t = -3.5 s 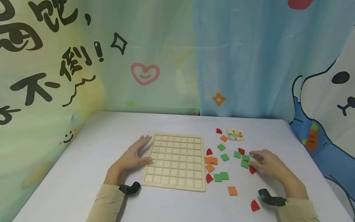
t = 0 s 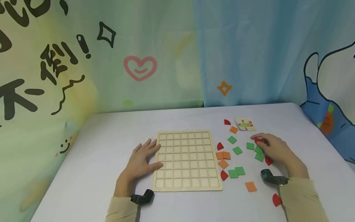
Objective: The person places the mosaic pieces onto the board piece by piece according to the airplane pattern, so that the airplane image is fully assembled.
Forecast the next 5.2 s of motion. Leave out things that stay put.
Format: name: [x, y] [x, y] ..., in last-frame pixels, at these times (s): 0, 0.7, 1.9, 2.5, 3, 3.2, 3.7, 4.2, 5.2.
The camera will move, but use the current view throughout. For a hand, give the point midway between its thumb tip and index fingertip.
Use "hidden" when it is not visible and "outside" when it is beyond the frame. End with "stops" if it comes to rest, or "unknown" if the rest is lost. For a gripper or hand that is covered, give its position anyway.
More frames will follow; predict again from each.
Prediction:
red quarter-circle tile: [258, 140] [261, 141] [260, 139] [260, 140] [259, 140] [260, 140] [262, 137] [258, 136] [229, 135]
right hand: [256, 140] [257, 141] [255, 139] [255, 138] [255, 139] [256, 139] [259, 137] [254, 135] [229, 135]

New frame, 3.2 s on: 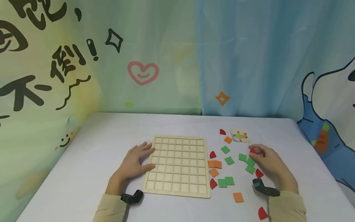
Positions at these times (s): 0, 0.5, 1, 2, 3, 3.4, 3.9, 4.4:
red quarter-circle tile: [254, 151] [256, 148] [252, 147] [223, 144] [206, 148] [202, 151] stops
right hand: [250, 150] [253, 149] [248, 146] [223, 143] [208, 148] [205, 151] [205, 153] [204, 155]

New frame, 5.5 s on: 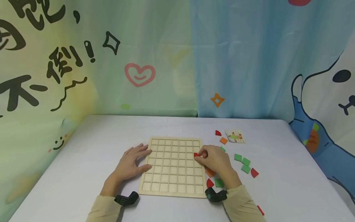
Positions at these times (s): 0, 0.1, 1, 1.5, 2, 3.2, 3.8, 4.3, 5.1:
right hand: [201, 156] [201, 156] [202, 156] [202, 157] [202, 157] [224, 144] [218, 143] [224, 144] [226, 143]

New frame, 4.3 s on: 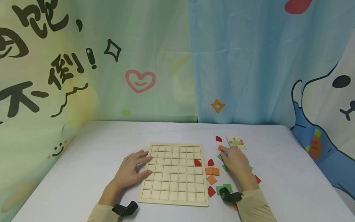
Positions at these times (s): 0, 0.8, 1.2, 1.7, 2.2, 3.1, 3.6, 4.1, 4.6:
orange square tile: [221, 148] [221, 148] [220, 149] [218, 150] [218, 149] [204, 165] [202, 169] stops
right hand: [225, 150] [227, 149] [226, 149] [224, 148] [223, 147] [209, 161] [206, 165] stops

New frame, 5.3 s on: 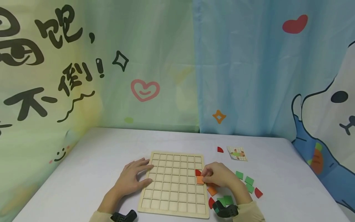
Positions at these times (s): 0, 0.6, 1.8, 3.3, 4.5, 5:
right hand: [205, 177] [205, 177] [205, 179] [204, 173] [223, 148] [223, 150]

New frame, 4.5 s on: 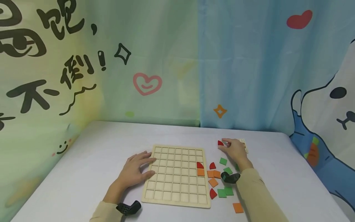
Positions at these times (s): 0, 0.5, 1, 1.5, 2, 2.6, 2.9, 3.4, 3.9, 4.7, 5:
red quarter-circle tile: [220, 143] [220, 143] [218, 145] [215, 151] [210, 159] [210, 170] [209, 168] [205, 173] [203, 178] stops
right hand: [223, 142] [223, 144] [221, 145] [217, 149] [211, 159] [211, 168] [210, 166] [207, 171] [205, 176] stops

